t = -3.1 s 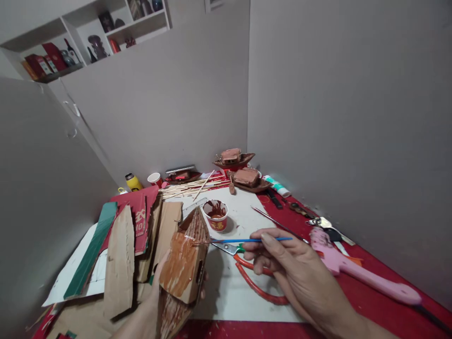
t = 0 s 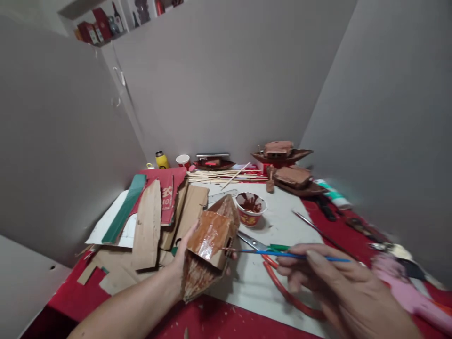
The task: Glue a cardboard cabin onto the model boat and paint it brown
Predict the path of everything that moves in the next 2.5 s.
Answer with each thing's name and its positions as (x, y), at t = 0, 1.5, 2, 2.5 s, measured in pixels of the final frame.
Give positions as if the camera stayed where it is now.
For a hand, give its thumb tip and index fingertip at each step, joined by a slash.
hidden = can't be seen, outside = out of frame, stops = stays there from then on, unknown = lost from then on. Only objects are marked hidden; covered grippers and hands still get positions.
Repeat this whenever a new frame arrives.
cardboard model boat with cabin: (212, 245) (209, 241) (217, 236) (205, 234)
left hand: (209, 220)/(235, 235) (194, 217)/(217, 227) (198, 219)/(222, 224) (192, 213)/(217, 220)
right hand: (301, 253)/(287, 257) (298, 262)/(287, 257) unknown

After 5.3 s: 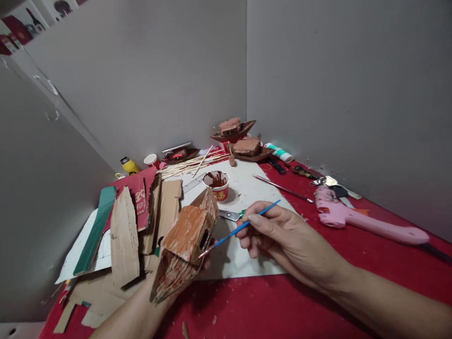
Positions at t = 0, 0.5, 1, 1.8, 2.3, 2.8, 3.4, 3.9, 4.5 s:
cardboard model boat with cabin: hidden (189, 242) (187, 244) (185, 245) (203, 271) (213, 230) (205, 225) (208, 223) (199, 219)
thin blue paintbrush: (240, 228) (242, 229) (242, 225) (248, 205) (259, 200) (270, 194) (266, 201) (273, 195) (281, 191)
right hand: (246, 217)/(245, 221) (249, 217)/(247, 223) (249, 215)/(247, 218) (255, 204)/(253, 206) (248, 206)/(239, 195) (253, 204)/(252, 195) (250, 209)/(249, 199) (256, 204)/(254, 193) (263, 191)/(258, 187)

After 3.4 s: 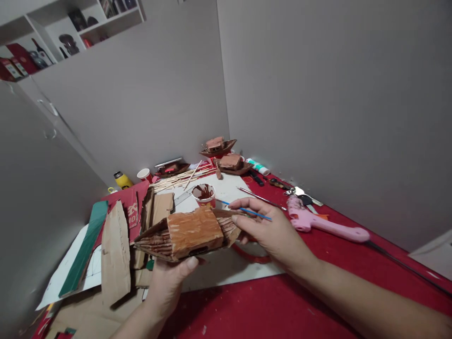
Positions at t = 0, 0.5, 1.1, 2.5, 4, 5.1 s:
cardboard model boat with cabin: (194, 234) (195, 232) (188, 228) (194, 230) (154, 212) (161, 216)
thin blue paintbrush: (243, 210) (248, 205) (252, 201) (249, 233) (205, 187) (236, 187)
left hand: (197, 256)/(190, 229) (188, 256)/(176, 224) (174, 247)/(152, 213) (177, 240)/(160, 216) (139, 219)/(134, 211) (145, 221)/(140, 212)
right hand: (230, 218)/(230, 209) (234, 213)/(234, 204) (238, 202)/(236, 199) (238, 235)/(230, 234) (198, 188)/(204, 194) (232, 183)/(238, 184)

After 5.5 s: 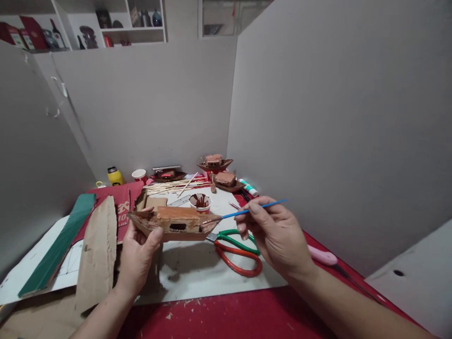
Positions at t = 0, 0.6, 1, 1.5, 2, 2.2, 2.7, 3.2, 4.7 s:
cardboard model boat with cabin: (177, 224) (192, 237) (193, 239) (191, 237) (191, 238) (193, 240) (192, 239) (189, 238) (154, 212)
thin blue paintbrush: (244, 212) (240, 217) (251, 214) (250, 215) (253, 211) (250, 217) (251, 216) (255, 213) (208, 189)
left hand: (159, 226)/(149, 207) (179, 241)/(164, 214) (179, 241)/(165, 213) (175, 236)/(161, 213) (171, 236)/(161, 213) (176, 240)/(163, 215) (173, 236)/(164, 214) (168, 233)/(160, 212) (132, 212)/(134, 205)
right hand: (250, 204)/(249, 209) (247, 208)/(245, 215) (257, 203)/(256, 212) (252, 206)/(251, 213) (257, 204)/(249, 210) (257, 209)/(251, 214) (254, 210)/(247, 216) (259, 204)/(254, 212) (198, 195)/(199, 194)

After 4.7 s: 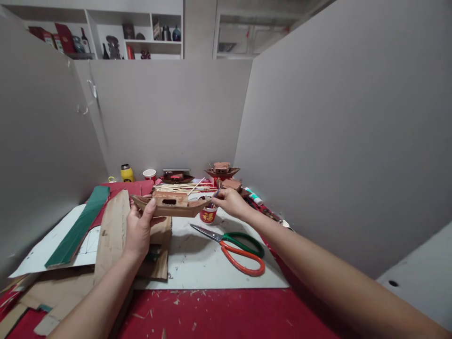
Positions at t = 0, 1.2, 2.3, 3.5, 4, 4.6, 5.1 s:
cardboard model boat with cabin: (171, 203) (188, 216) (195, 223) (193, 223) (193, 223) (208, 236) (208, 236)
thin blue paintbrush: (218, 191) (252, 208) (257, 218) (259, 217) stops
left hand: (153, 201)/(152, 196) (173, 210)/(168, 203) (175, 215)/(170, 203) (173, 216)/(168, 203) (174, 217)/(168, 203) (190, 229)/(181, 208) (189, 227)/(180, 208)
right hand: (208, 196)/(209, 195) (259, 204)/(256, 207) (262, 213)/(258, 216) (267, 209)/(261, 214) (272, 208)/(266, 212) (266, 210)/(260, 215) (269, 208)/(263, 215)

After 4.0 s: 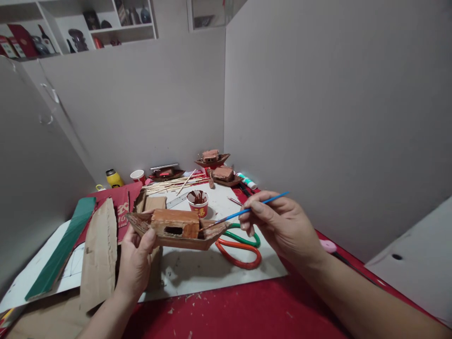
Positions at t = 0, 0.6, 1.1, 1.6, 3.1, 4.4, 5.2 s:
cardboard model boat with cabin: (176, 229) (192, 242) (192, 242) (198, 245) (192, 241) (187, 238) (183, 237)
thin blue paintbrush: (244, 212) (239, 216) (242, 215) (232, 225) (243, 236) (253, 219) (249, 223)
left hand: (151, 228)/(148, 211) (170, 239)/(163, 215) (168, 237)/(162, 214) (170, 234)/(168, 217) (162, 233)/(164, 219) (157, 231)/(159, 216) (154, 228)/(158, 213)
right hand: (251, 204)/(247, 209) (244, 208)/(241, 213) (248, 206)/(244, 212) (239, 221)/(233, 223) (240, 236)/(232, 233) (256, 215)/(247, 216) (253, 214)/(245, 223)

